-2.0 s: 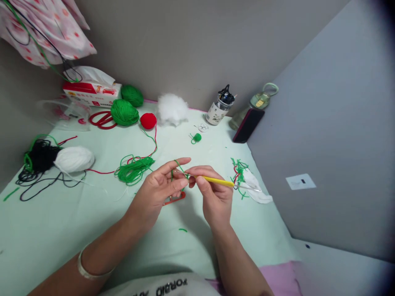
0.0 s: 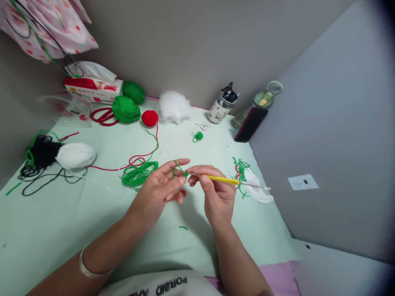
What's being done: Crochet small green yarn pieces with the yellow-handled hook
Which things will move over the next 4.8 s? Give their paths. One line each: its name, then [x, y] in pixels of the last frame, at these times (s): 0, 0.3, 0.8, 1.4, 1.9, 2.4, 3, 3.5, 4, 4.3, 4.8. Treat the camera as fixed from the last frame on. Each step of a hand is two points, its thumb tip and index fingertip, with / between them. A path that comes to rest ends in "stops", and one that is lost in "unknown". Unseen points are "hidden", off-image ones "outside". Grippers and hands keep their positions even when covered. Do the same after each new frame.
yellow-handled crochet hook: [221, 179] [221, 176] [218, 181] [220, 180] [217, 178] [209, 210] [224, 178] [208, 195] [222, 172] [193, 209] [216, 182]
left hand: [190, 176]/[190, 162] [188, 175]/[188, 161] [190, 177]/[191, 162] [187, 173]/[188, 160] [188, 177]/[189, 159] [182, 172]/[180, 155] [185, 174]/[187, 161] [185, 173]/[187, 163] [186, 174]/[187, 163] [186, 174]/[187, 160] [188, 175]/[190, 164]
right hand: [201, 174]/[192, 172] [203, 173]/[193, 172] [197, 177]/[189, 172] [201, 174]/[194, 172] [200, 174]/[193, 172] [192, 191]/[181, 183] [204, 175]/[195, 174] [194, 182]/[184, 175] [207, 172]/[197, 173] [187, 187]/[176, 180] [193, 179]/[184, 175]

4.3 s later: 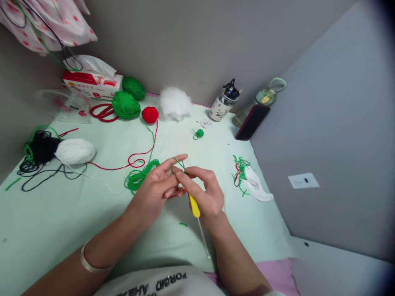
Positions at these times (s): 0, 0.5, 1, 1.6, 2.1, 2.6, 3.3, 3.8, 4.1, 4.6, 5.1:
yellow-handled crochet hook: [194, 206] [218, 179] [218, 177] [238, 171] [235, 184] [198, 203] [223, 175] [224, 168] [221, 193] [219, 180] [223, 173]
small green crochet piece in progress: [184, 173] [187, 174] [187, 174] [197, 181] [187, 173] [185, 173] [188, 174] [189, 177] [185, 175] [188, 177] [183, 172]
loose bundle of green yarn: [141, 177] [141, 177] [142, 179] [171, 202] [169, 198] stops
left hand: [187, 171]/[189, 157] [189, 173]/[192, 162] [189, 173]/[190, 157] [195, 177]/[202, 162] [188, 174]/[192, 161] [188, 171]/[191, 159] [190, 176]/[194, 164] [189, 173]/[190, 162] [187, 172]/[186, 156] [189, 174]/[190, 162] [184, 170]/[186, 158]
right hand: [188, 184]/[178, 177] [195, 176]/[185, 171] [202, 171]/[194, 169] [226, 172]/[214, 176] [208, 178]/[197, 174] [189, 182]/[180, 173] [204, 170]/[195, 169] [210, 168]/[200, 171] [197, 182]/[187, 178] [200, 174]/[192, 171] [209, 170]/[199, 170]

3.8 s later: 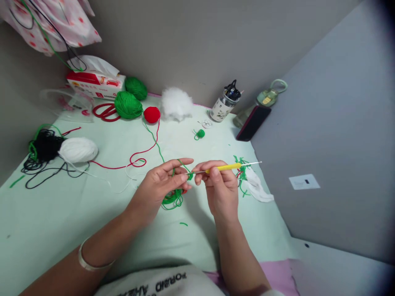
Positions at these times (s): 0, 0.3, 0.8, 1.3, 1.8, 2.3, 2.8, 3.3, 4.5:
yellow-handled crochet hook: [225, 168] [222, 192] [220, 179] [225, 172] [230, 170] [232, 178] [229, 178] [227, 180] [220, 168]
small green crochet piece in progress: [190, 176] [187, 174] [189, 176] [184, 171] [186, 173] [184, 171] [185, 173] [185, 174] [189, 177]
left hand: [190, 172]/[192, 161] [188, 171]/[187, 155] [190, 173]/[191, 161] [185, 169]/[188, 157] [187, 172]/[186, 171] [184, 169]/[184, 169] [186, 169]/[185, 171] [186, 171]/[185, 172] [189, 173]/[183, 151]
right hand: [211, 167]/[201, 170] [198, 181]/[188, 177] [202, 173]/[193, 170] [210, 169]/[200, 169] [216, 166]/[208, 167] [214, 171]/[206, 169] [211, 172]/[202, 172] [207, 175]/[198, 175] [209, 166]/[198, 170]

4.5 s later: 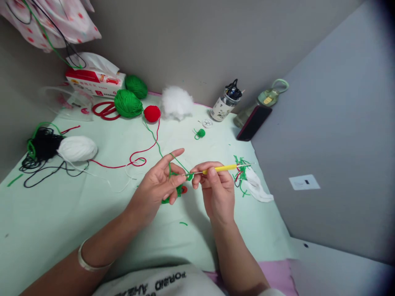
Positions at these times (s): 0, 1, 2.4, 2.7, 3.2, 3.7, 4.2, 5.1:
yellow-handled crochet hook: [221, 169] [216, 184] [223, 178] [213, 191] [223, 176] [227, 171] [223, 176] [221, 177]
left hand: [190, 173]/[184, 151] [190, 173]/[187, 157] [193, 175]/[194, 162] [188, 174]/[192, 167] [188, 172]/[193, 165] [188, 173]/[189, 163] [187, 172]/[190, 163] [188, 172]/[188, 159]
right hand: [210, 166]/[199, 170] [194, 179]/[185, 173] [202, 173]/[193, 171] [197, 178]/[188, 172] [202, 172]/[194, 170] [210, 172]/[199, 173] [204, 174]/[195, 173] [200, 173]/[193, 172]

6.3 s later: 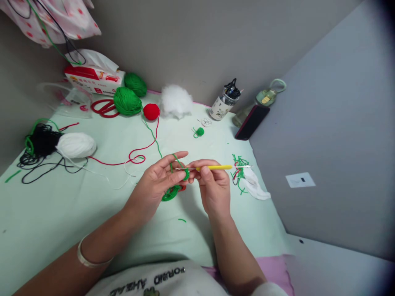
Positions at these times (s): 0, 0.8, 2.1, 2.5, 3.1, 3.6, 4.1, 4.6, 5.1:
yellow-handled crochet hook: [215, 168] [209, 169] [213, 172] [213, 174] [216, 179] [224, 167] [224, 167] [228, 178] [226, 174]
left hand: [187, 170]/[188, 154] [188, 175]/[192, 163] [183, 167]/[184, 156] [183, 172]/[186, 160] [185, 170]/[184, 155] [185, 170]/[187, 156] [186, 172]/[188, 157] [186, 172]/[187, 160] [184, 170]/[185, 161]
right hand: [200, 166]/[194, 165] [188, 174]/[194, 174] [192, 172]/[199, 171] [189, 172]/[196, 170] [195, 172]/[190, 169] [212, 164]/[202, 166] [211, 164]/[201, 168] [210, 176]/[198, 176] [210, 171]/[198, 172]

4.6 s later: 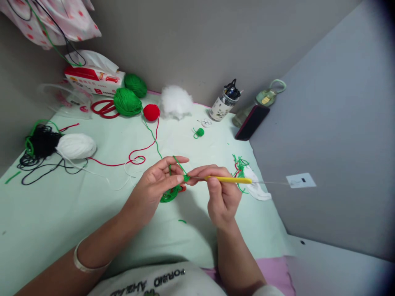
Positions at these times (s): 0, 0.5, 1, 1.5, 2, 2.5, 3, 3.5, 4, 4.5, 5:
yellow-handled crochet hook: [230, 179] [227, 175] [226, 174] [225, 170] [219, 173] [204, 169] [210, 170] [213, 178] [215, 176] [211, 173] [224, 171]
left hand: [186, 173]/[188, 161] [185, 171]/[186, 162] [185, 171]/[186, 163] [184, 171]/[187, 166] [187, 173]/[186, 161] [181, 177]/[185, 165] [183, 170]/[184, 156] [186, 175]/[185, 159] [184, 172]/[182, 155] [185, 172]/[179, 150] [185, 172]/[184, 154]
right hand: [211, 177]/[199, 177] [211, 172]/[199, 173] [210, 170]/[199, 170] [210, 169]/[199, 171] [200, 172]/[192, 171] [187, 173]/[190, 173] [189, 171]/[193, 170] [188, 173]/[193, 173] [196, 173]/[190, 169] [195, 170]/[191, 166] [209, 171]/[198, 173]

